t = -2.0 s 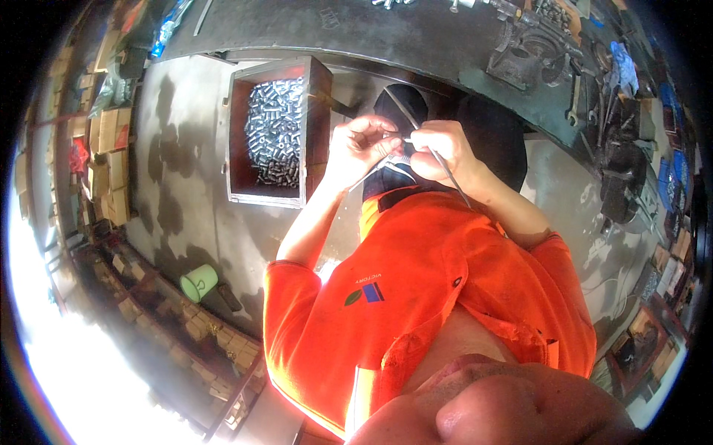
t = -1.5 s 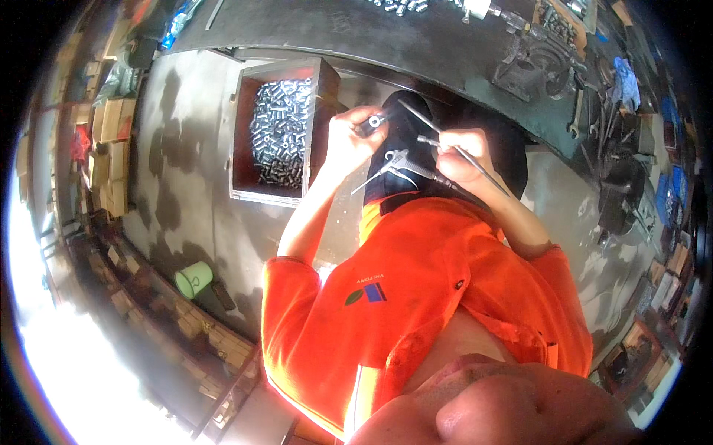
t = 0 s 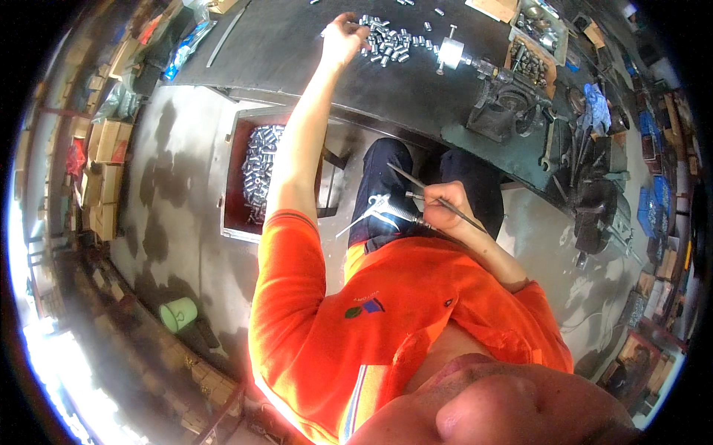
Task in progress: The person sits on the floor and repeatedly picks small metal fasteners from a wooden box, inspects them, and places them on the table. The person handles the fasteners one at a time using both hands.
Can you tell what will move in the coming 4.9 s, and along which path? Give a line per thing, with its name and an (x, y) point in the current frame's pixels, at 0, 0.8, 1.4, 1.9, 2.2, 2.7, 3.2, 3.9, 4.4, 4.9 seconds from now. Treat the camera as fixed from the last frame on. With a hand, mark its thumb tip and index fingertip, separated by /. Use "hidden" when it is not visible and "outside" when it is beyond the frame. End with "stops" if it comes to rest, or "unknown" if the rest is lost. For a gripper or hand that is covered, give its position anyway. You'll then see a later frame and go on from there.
long thin metal file: (439, 199) (426, 193) (430, 193) (431, 196) (433, 197) (434, 198) (416, 191) (413, 199) (412, 191) (429, 187)
short metal plug gauge: (416, 196) (409, 196) (414, 195) (415, 197) (414, 198) (414, 199) (395, 191) (393, 192) (395, 187) (407, 186)
small silver fastener: hidden hidden hidden hidden hidden hidden (367, 180) (384, 189) (387, 184) (360, 167)
left hand: (366, 29)/(356, 16) (264, 161)/(255, 156) (262, 158)/(257, 153) (260, 161)/(251, 153) (254, 152)/(250, 149) (254, 156)/(249, 152) (356, 177)/(366, 174) (381, 184)/(386, 185) (386, 179)/(392, 181) (370, 174)/(368, 166)
right hand: (429, 208)/(438, 209) (421, 212)/(434, 209) (426, 206)/(436, 205) (426, 208)/(435, 207) (426, 210)/(435, 209) (425, 211)/(434, 210) (406, 203)/(420, 201) (397, 206)/(408, 202) (397, 202)/(406, 199) (417, 199)/(428, 202)

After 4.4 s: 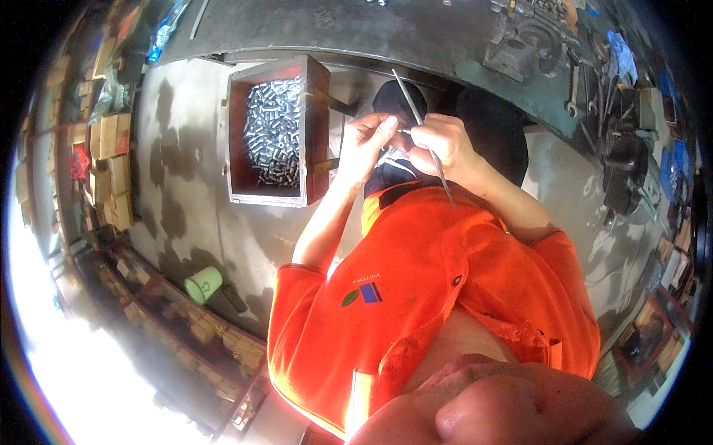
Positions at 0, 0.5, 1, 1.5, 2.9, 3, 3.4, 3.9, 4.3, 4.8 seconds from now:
long thin metal file: (427, 136) (446, 131) (425, 147) (461, 121) (452, 134) (453, 135) (439, 130) (430, 131) (429, 137) (434, 128)
short metal plug gauge: (408, 132) (421, 130) (397, 146) (436, 121) (428, 134) (429, 134) (416, 131) (402, 128) (405, 133) (412, 127)
small silver fastener: (398, 130) (367, 114) (367, 125) (365, 32) hidden hidden hidden hidden hidden hidden
small silver fastener: hidden hidden hidden hidden hidden hidden (320, 101) (384, 127) (392, 131) (394, 123)
left hand: (396, 124)/(403, 126) (379, 120)/(375, 112) (372, 124)/(372, 114) (369, 35)/(366, 27) (260, 115)/(256, 116) (257, 114)/(257, 117) (325, 108)/(323, 96) (389, 140)/(390, 125) (393, 138)/(398, 125) (399, 127)/(403, 120)
right hand: (411, 149)/(421, 145) (433, 144)/(446, 148) (412, 160)/(422, 160) (451, 135)/(464, 139) (441, 151)/(453, 150) (441, 152)/(453, 150) (431, 145)/(448, 142) (414, 145)/(430, 141) (413, 149)/(427, 144) (417, 140)/(430, 141)

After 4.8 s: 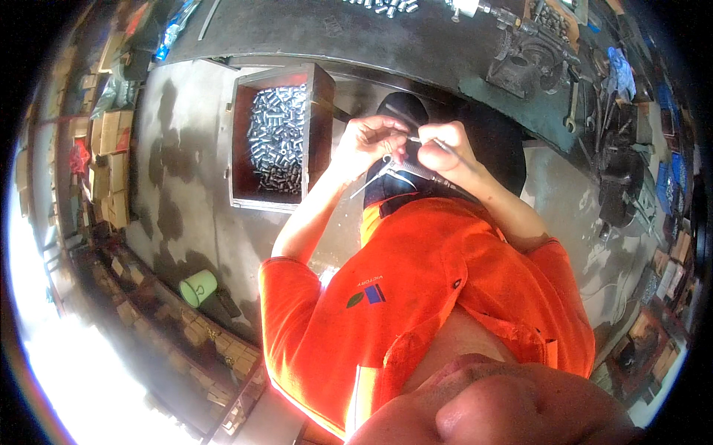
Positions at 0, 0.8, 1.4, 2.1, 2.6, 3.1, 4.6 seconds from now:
long thin metal file: (437, 141) (419, 138) (470, 104) (467, 114) (456, 124) (456, 126) (451, 134)
short metal plug gauge: (416, 139) (432, 116) (444, 99) hidden hidden hidden hidden
small silver fastener: (399, 135) (385, 131) (392, 1) hidden hidden hidden hidden
left hand: (403, 139)/(408, 132) (398, 132)/(399, 114) (403, 6)/outside (429, 123)/(421, 128) (266, 130)/(263, 123) (259, 131)/(256, 126) (261, 139)/(253, 139)
right hand: (420, 152)/(433, 154) (402, 140)/(413, 141) (456, 113)/(467, 123) (447, 123)/(464, 129) (457, 133)/(468, 140) (454, 137)/(464, 142) (441, 146)/(452, 152)

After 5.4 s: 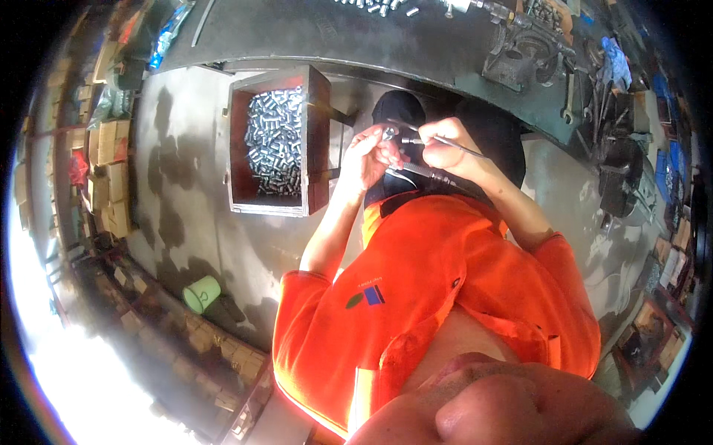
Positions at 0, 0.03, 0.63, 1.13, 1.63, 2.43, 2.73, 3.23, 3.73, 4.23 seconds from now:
long thin metal file: (438, 138) (437, 137) (429, 146) (448, 144) (421, 151) (458, 154) (465, 153) (456, 148) (456, 150) (440, 148)
short metal plug gauge: (413, 141) (413, 140) (407, 142) (422, 143) (391, 154) (429, 154) (436, 152) (437, 153) (436, 152) (414, 152)
small silver fastener: (390, 132) (388, 131) (396, 139) (367, 127) (381, 135) (377, 16) hidden hidden hidden hidden
left hand: (372, 128)/(390, 129) (372, 127)/(391, 130) (395, 139)/(397, 134) (375, 129)/(374, 120) (384, 135)/(386, 124) (386, 22)/(381, 23) outside (263, 149)/(262, 144) (256, 149)/(251, 149) (343, 134)/(340, 121)
right hand: (426, 151)/(437, 150) (427, 151)/(437, 150) (409, 156)/(424, 154) (437, 158)/(449, 158) (404, 159)/(414, 160) (445, 169)/(460, 168) (450, 168)/(463, 167) (446, 160)/(465, 162) (445, 165)/(462, 163) (430, 161)/(440, 161)

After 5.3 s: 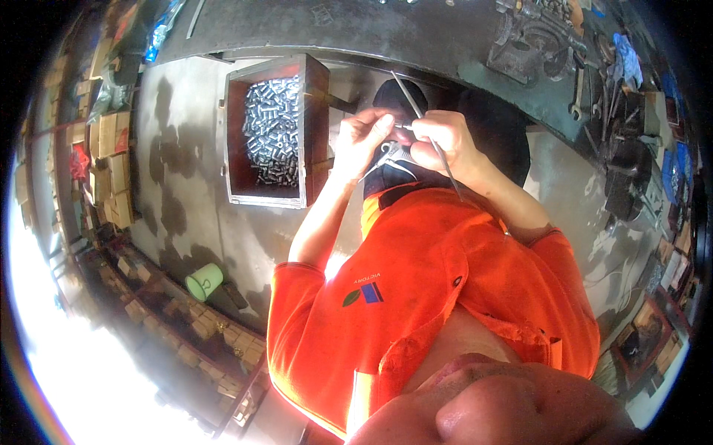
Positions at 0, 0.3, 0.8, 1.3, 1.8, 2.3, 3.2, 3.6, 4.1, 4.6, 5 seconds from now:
long thin metal file: (429, 136) (439, 125) (441, 149) (442, 129) (462, 130) (458, 131) (449, 133) (442, 133) (432, 135) (440, 130) (441, 151)
short metal plug gauge: (409, 128) (411, 128) (413, 152) (414, 125) (436, 125) (433, 130) (426, 134) (417, 135) (405, 131) (416, 128) (413, 155)
small silver fastener: (398, 126) (395, 123) (363, 113) (376, 92) outside hidden hidden hidden hidden hidden hidden
small silver fastener: hidden hidden hidden hidden hidden hidden hidden (352, 114) (388, 128) (394, 124) (369, 115)
left hand: (392, 120)/(400, 118) (398, 124)/(400, 121) (368, 120)/(366, 107) (381, 97)/(381, 86) outside (248, 123)/(246, 120) (259, 131)/(257, 128) (340, 116)/(355, 110) (381, 122)/(390, 127) (401, 132)/(400, 120) (374, 120)/(372, 109)
right hand: (412, 148)/(431, 141) (416, 134)/(428, 144) (431, 164)/(443, 165) (428, 137)/(442, 138) (448, 138)/(460, 144) (444, 148)/(458, 146) (438, 150)/(450, 148) (432, 145)/(445, 146) (415, 147)/(431, 146) (424, 140)/(439, 142) (430, 169)/(445, 167)

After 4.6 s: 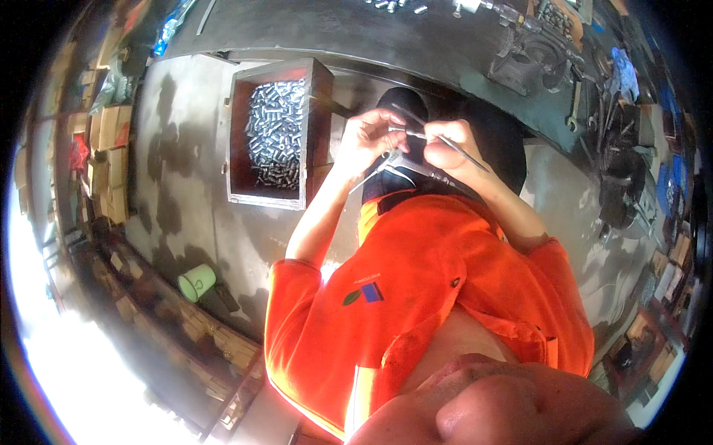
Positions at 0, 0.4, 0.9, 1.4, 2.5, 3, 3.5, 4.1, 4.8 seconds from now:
long thin metal file: (440, 137) (441, 157) (474, 122) (462, 121) (441, 118) (444, 120) (444, 123) stops
short metal plug gauge: (418, 135) (414, 160) (448, 116) (437, 112) (430, 122) (422, 122) (428, 127) (423, 132) (431, 131)
small silver fastener: (397, 129) (372, 120) (391, 68) hidden hidden hidden hidden hidden hidden
left hand: (403, 137)/(403, 126) (376, 125)/(375, 114) (397, 71)/(395, 61) (422, 82)/(428, 90) (427, 115)/(432, 119) (412, 126)/(420, 116) (422, 128)/(427, 133) (407, 124)/(423, 130) (281, 132)/(280, 128)
right hand: (425, 146)/(439, 149) (430, 174)/(445, 172) (456, 131)/(467, 138) (450, 130)/(465, 131) (429, 129)/(440, 139) (432, 127)/(442, 135) (432, 133)/(444, 142) (439, 138)/(451, 141) (444, 138)/(457, 143)

